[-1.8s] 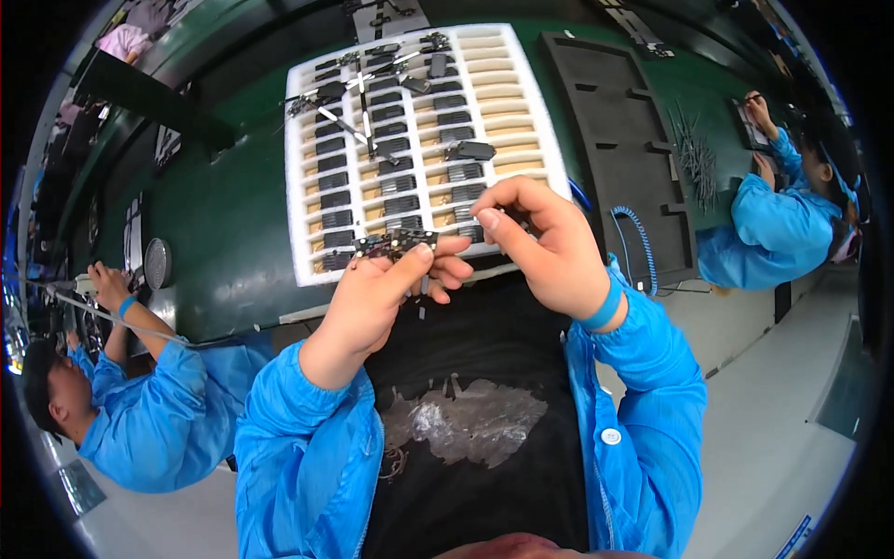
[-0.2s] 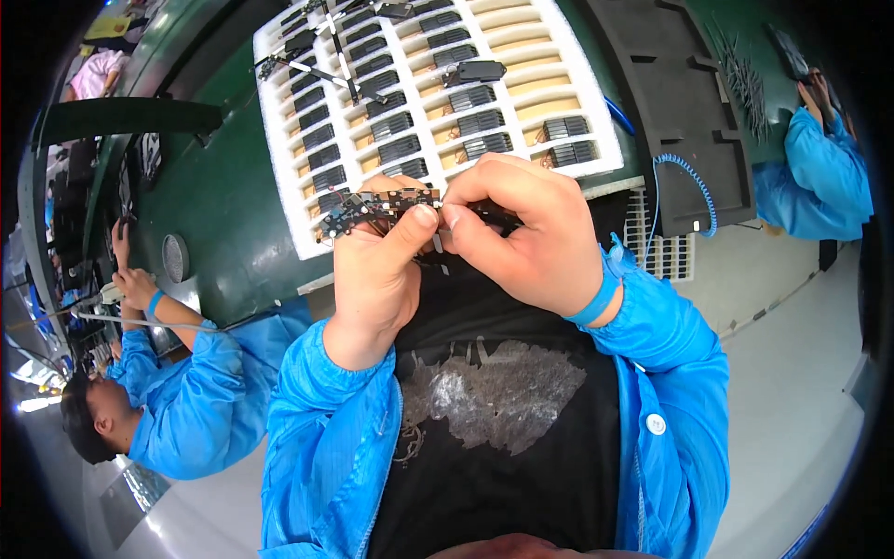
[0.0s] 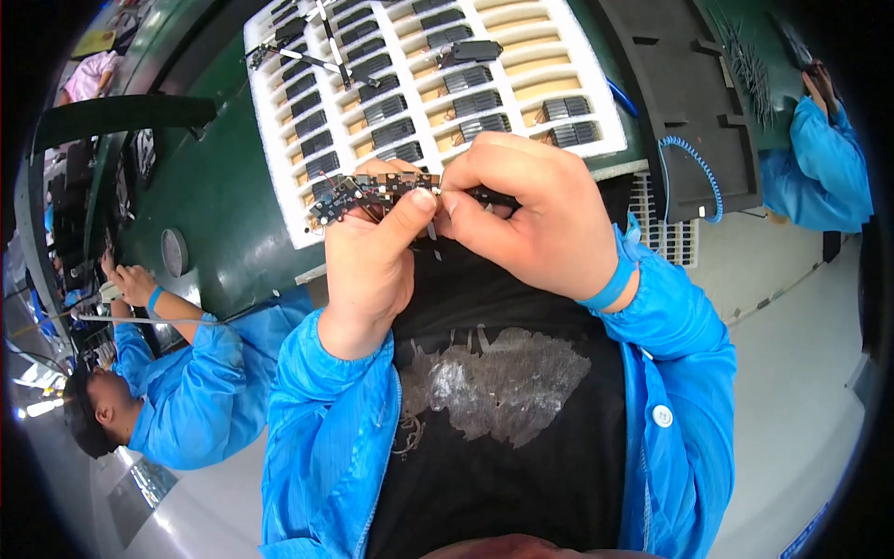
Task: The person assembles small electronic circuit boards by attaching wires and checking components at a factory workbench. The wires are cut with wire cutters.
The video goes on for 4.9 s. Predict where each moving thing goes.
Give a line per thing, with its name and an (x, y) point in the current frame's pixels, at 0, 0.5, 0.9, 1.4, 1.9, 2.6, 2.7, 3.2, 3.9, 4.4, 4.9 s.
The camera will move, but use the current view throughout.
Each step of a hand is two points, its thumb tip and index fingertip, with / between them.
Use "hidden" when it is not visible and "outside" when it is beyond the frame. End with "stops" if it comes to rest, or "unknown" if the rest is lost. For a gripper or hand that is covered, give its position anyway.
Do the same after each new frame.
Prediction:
small black circuit board with ribbon cable: (415, 184) (420, 189) (415, 192) (417, 196) (431, 206) (493, 60) outside outside outside outside hidden
small black circuit board with ribbon cable: (356, 190) (366, 191) (362, 194) (366, 192) (370, 199) (358, 184) (315, 181) (286, 180) (300, 161) (331, 175) (401, 179)
black speaker module with wires: (493, 198) (501, 198) (497, 198) (499, 201) (512, 210) (577, 150) (617, 31) hidden hidden hidden hidden
black foam tray: (687, 87) (687, 87) (687, 87) (687, 87) (687, 87) (687, 87) (687, 87) (687, 87) (663, 24) (667, 69) (654, 46)
left hand: (425, 196)/(410, 189) (431, 204)/(417, 198) (428, 205)/(414, 202) (437, 209)/(417, 206) (444, 215)/(419, 215) (398, 205)/(415, 201) (333, 182)/(372, 183) (270, 178)/(310, 165) (272, 151)/(333, 146) (298, 179)/(375, 139) (355, 169)/(457, 130)
right hand: (456, 203)/(459, 189) (462, 210)/(472, 196) (459, 209)/(470, 198) (463, 214)/(471, 203) (468, 221)/(473, 206) (533, 84)/(542, 119) outside unknown

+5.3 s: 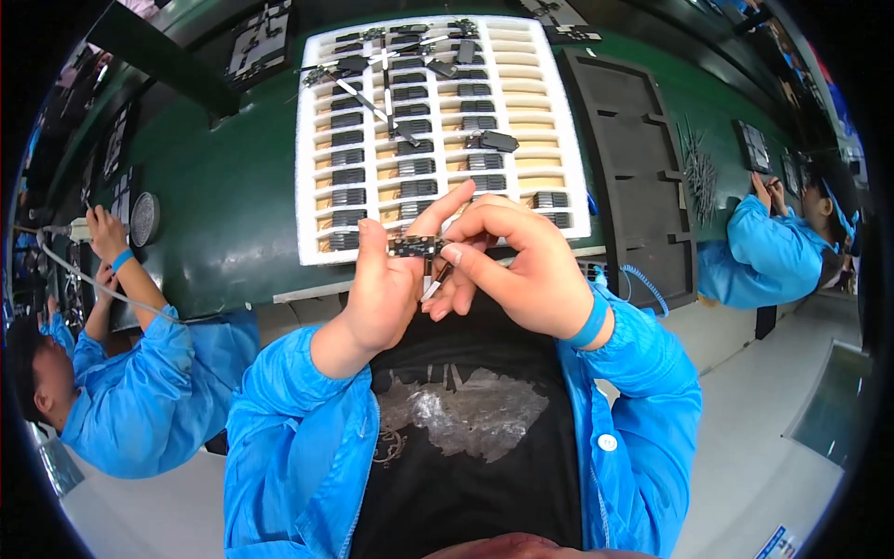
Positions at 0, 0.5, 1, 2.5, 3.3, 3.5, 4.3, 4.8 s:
small black circuit board with ribbon cable: (416, 247) (435, 239) (427, 233) (444, 233) (441, 224) (442, 226) stops
black speaker module with wires: hidden hidden (492, 143) (540, 208) (499, 232) (502, 230) (511, 247) (507, 251)
left hand: (358, 204)/(470, 194) (385, 198)/(471, 210) (427, 221)/(472, 220) (447, 237)/(468, 228) (438, 223)/(437, 226) (439, 225)/(439, 225) (445, 235)/(440, 230) (447, 237)/(440, 231)
right hand: (457, 251)/(457, 250) (462, 239)/(454, 239) (506, 154)/(507, 143) (520, 211)/(509, 212) (504, 230)/(484, 226) (513, 224)/(481, 227) (486, 248)/(481, 245) (479, 251)/(478, 246)

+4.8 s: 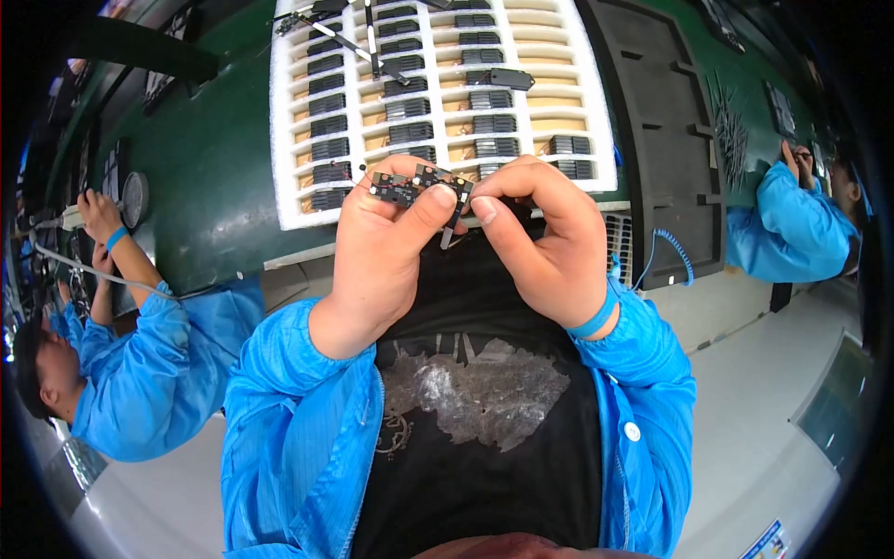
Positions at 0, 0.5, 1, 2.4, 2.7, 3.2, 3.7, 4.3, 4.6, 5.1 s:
small black circuit board with ribbon cable: (443, 182) (439, 187) (439, 195) (445, 226) (460, 238) (595, 129) outside outside stops
small black circuit board with ribbon cable: (391, 189) (390, 192) (392, 199) (398, 215) (402, 229) (327, 184) (274, 133) (283, 128) (294, 126) (309, 181)
black speaker module with wires: (520, 205) (518, 213) (521, 223) (519, 239) (516, 244) (624, 180) outside hidden hidden hidden
left hand: (445, 189)/(437, 181) (445, 193)/(436, 184) (450, 200)/(440, 193) (462, 232)/(442, 223) (467, 260)/(444, 248) (315, 175)/(370, 177) (260, 132)/(302, 102) (262, 128)/(305, 113) (273, 124)/(319, 115) (290, 178)/(333, 165)
right hand: (485, 206)/(483, 199) (481, 207)/(483, 200) (482, 209)/(485, 203) (476, 248)/(487, 234) (480, 265)/(486, 252) (622, 148)/(621, 164) outside (687, 1)/(683, 5) outside (531, 105)/(519, 82)

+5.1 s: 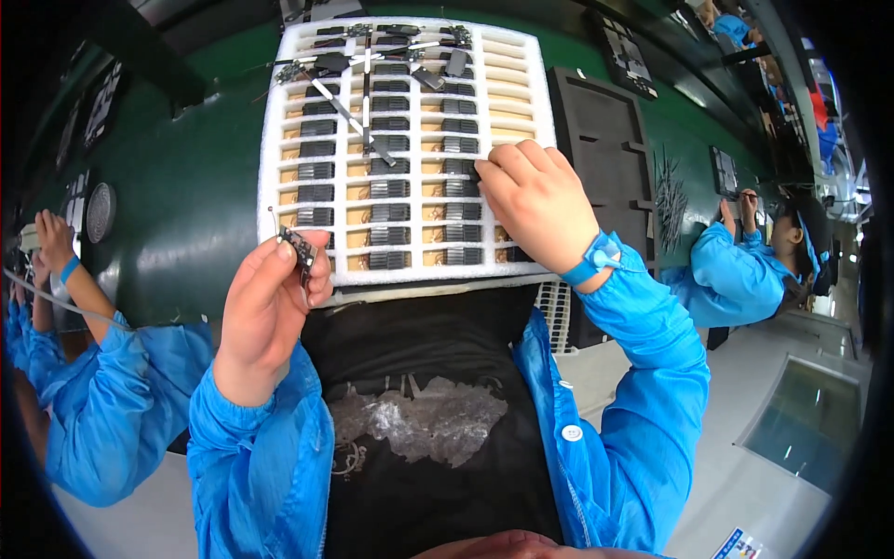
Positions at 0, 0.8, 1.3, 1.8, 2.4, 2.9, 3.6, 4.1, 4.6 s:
small black circuit board with ribbon cable: (298, 247) (395, 223) (404, 236) (408, 249) (411, 254) (412, 252) (401, 254) stops
black speaker module with wires: (475, 170) (498, 239) (491, 267) (468, 280) (464, 275) (466, 273) (461, 286) (458, 292) (456, 297)
left hand: (281, 242)/(321, 235) (392, 227)/(396, 226) (405, 237)/(405, 237) (408, 259)/(406, 248) (413, 261)/(408, 257) (415, 257)/(410, 253) (400, 255)/(399, 241) (397, 253)/(393, 252) (398, 263)/(390, 263)
right hand: (494, 190)/(487, 169) (473, 239)/(471, 224) (460, 259)/(456, 260) (439, 279)/(440, 274) (441, 278)/(435, 274) (443, 276)/(437, 274) (440, 277)/(439, 274) (436, 285)/(432, 266) (432, 287)/(441, 279)

